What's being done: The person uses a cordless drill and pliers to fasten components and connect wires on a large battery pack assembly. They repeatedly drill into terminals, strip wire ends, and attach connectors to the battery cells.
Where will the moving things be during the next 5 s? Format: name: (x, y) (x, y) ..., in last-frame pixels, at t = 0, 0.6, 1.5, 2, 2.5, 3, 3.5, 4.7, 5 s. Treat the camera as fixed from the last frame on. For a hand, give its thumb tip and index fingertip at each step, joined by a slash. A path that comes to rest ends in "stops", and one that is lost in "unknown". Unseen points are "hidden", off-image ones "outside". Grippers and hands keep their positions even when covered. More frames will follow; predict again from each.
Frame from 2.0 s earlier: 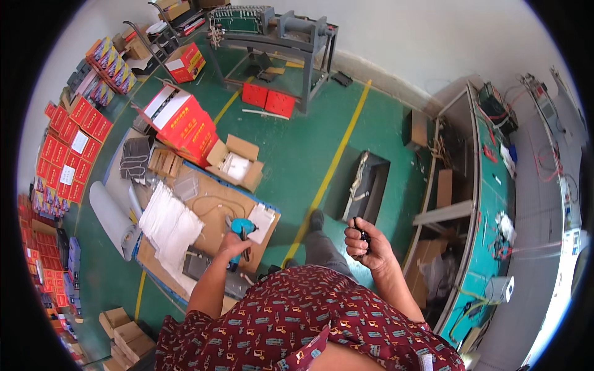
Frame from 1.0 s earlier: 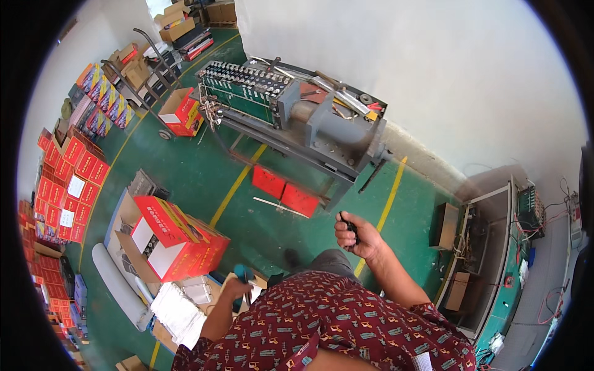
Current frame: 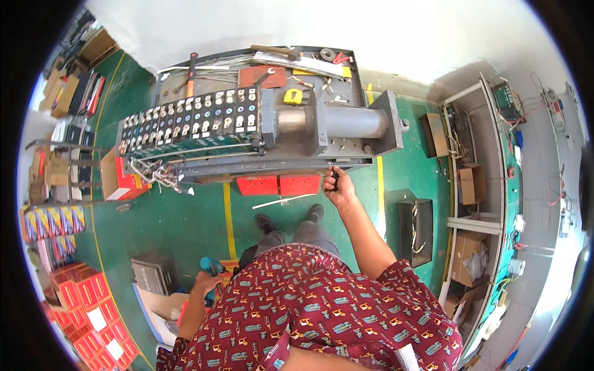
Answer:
teal cordless drill: (209, 268) (208, 263) (214, 259) (219, 239) (263, 198) (246, 238) (239, 249) (103, 236) (85, 228)
red-handled pliers: hidden hidden hidden (226, 257) (271, 215) (332, 187) (329, 185) (159, 239) (124, 231)
handful of black screws: (335, 179) (353, 146) (354, 144) (354, 144) (354, 144) (354, 144) (354, 144) hidden hidden
left hand: (221, 279)/(213, 283) (217, 276)/(213, 272) (222, 273)/(215, 274) (231, 252)/(228, 250) (283, 213)/(277, 209) (259, 251)/(251, 241) (253, 262)/(243, 260) (120, 228)/(111, 218) (98, 221)/(91, 210)
right hand: (334, 166)/(332, 168) (364, 144)/(362, 138) (367, 149)/(363, 146) (295, 196)/(296, 193) (287, 230)/(286, 220) (336, 210)/(323, 196) (336, 199)/(324, 189) (182, 253)/(174, 252) (140, 247)/(134, 244)

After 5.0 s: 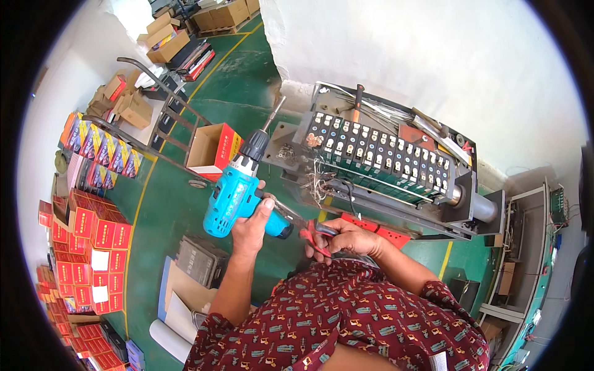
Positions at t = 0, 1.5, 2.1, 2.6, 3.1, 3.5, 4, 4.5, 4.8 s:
teal cordless drill: (234, 197) (296, 84) (321, 87) (325, 81) (326, 79) stops
red-handled pliers: (309, 229) (285, 164) (288, 151) (288, 142) stops
left hand: (270, 202)/(255, 182) (284, 104)/(286, 98) (299, 100)/(304, 92) (305, 93)/(309, 85) (306, 91)/(312, 83) (307, 90)/(313, 81) (307, 90)/(314, 82) (309, 88)/(316, 82) (310, 87)/(318, 81)
right hand: (329, 253)/(319, 247) (272, 173)/(280, 160) (272, 154)/(277, 145) (274, 142)/(278, 136) (272, 141)/(275, 134) (269, 141)/(274, 132) (270, 140)/(276, 133) (274, 138)/(278, 135) (274, 136)/(277, 134)

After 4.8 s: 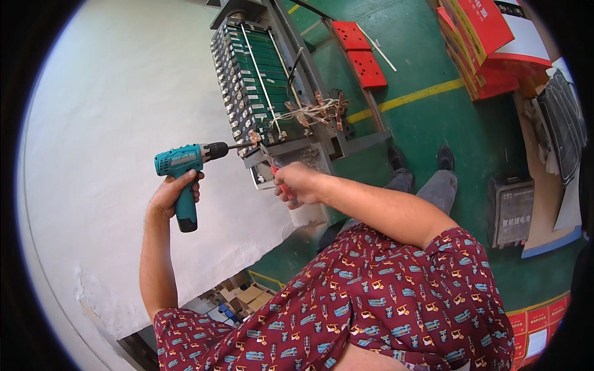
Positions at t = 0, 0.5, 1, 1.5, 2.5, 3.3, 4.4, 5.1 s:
teal cordless drill: (181, 162) (181, 162) (181, 163) (182, 164) (189, 164) (197, 173) (206, 173) (206, 175)
red-handled pliers: (275, 169) (275, 167) (275, 167) (275, 167) (272, 168) (282, 141) (248, 106) (251, 103)
left hand: (196, 172)/(198, 171) (197, 174)/(197, 172) (198, 174)/(197, 173) (199, 174)/(199, 175) (207, 176)/(205, 177) (209, 180)/(211, 177) (215, 178)/(213, 167) (214, 178)/(213, 166)
right hand: (275, 184)/(276, 183) (276, 183)/(276, 183) (278, 184)/(279, 185) (281, 183)/(280, 184) (290, 181)/(287, 180) (320, 150)/(312, 139) (302, 107)/(289, 125) (302, 104)/(293, 122)

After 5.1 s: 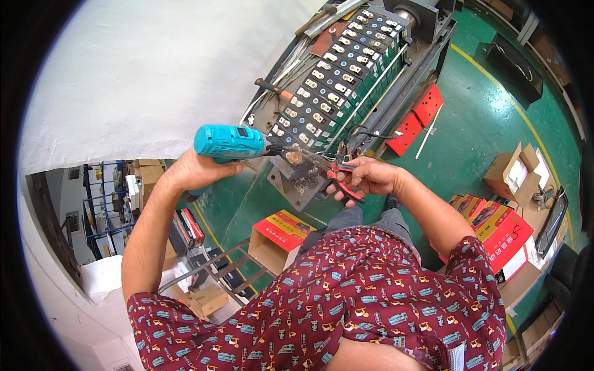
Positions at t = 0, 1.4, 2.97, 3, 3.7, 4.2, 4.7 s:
teal cordless drill: (229, 144) (215, 145) (263, 144) stops
red-handled pliers: (335, 173) (350, 177) (274, 111) (275, 111) (271, 110) stops
wire harness with copper connector bars: (346, 153) (346, 153) (346, 153) (346, 153) (351, 166) (347, 162) (354, 165)
left hand: (240, 171)/(244, 149) (234, 168)/(235, 154) (280, 118)/(276, 109) (281, 117)/(277, 108) (342, 186)/(344, 184) (342, 173)/(346, 171) (354, 172)/(354, 161)
right hand: (354, 183)/(333, 178) (382, 185)/(353, 177) (379, 177)/(379, 166) (383, 183)/(384, 172) (366, 174)/(368, 169) (360, 160)/(359, 155) (374, 161)/(374, 157)

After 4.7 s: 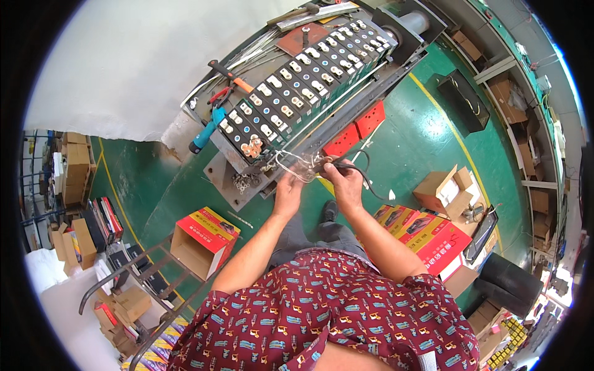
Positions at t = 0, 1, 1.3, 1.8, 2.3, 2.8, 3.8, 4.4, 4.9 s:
wire harness with copper connector bars: (311, 167) (312, 177) (312, 180) (315, 177) (322, 171) (331, 168) (337, 163) (333, 168) (329, 161)
left hand: (302, 174)/(302, 162) (299, 162)/(315, 156) (298, 163)/(317, 159) (304, 161)/(325, 156) (286, 180)/(289, 177) (316, 158)/(319, 152) (293, 114)/(295, 122) (236, 122)/(239, 117) (223, 127)/(226, 123)
right hand: (329, 165)/(327, 161) (311, 210)/(312, 197) (309, 204)/(313, 193) (312, 182)/(321, 178) (322, 175)/(335, 180) (323, 171)/(326, 167) (333, 171)/(324, 161) (346, 157)/(340, 140) (354, 142)/(343, 124)

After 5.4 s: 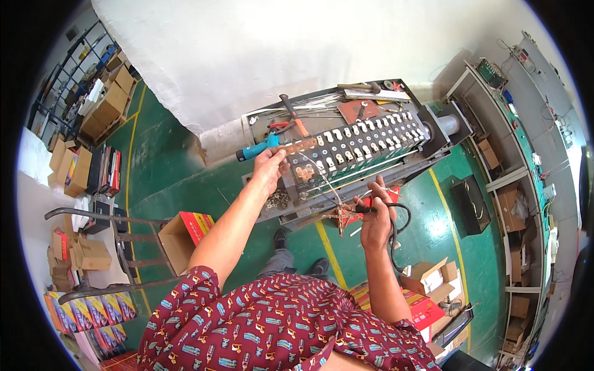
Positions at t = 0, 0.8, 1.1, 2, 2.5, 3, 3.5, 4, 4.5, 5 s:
left hand: (282, 150)/(284, 150) (282, 144)/(283, 147) (284, 144)/(281, 147) (287, 153)/(285, 144) (286, 155)/(285, 146) (284, 153)/(283, 143) (296, 148)/(295, 140) (293, 152)/(292, 144) (290, 147)/(289, 138) (293, 153)/(291, 145)
right hand: (378, 201)/(372, 184) (372, 193)/(365, 179) (369, 195)/(362, 183) (364, 195)/(358, 184) (362, 196)/(356, 186) (362, 197)/(356, 187) (365, 198)/(359, 188) (364, 201)/(358, 191) stops

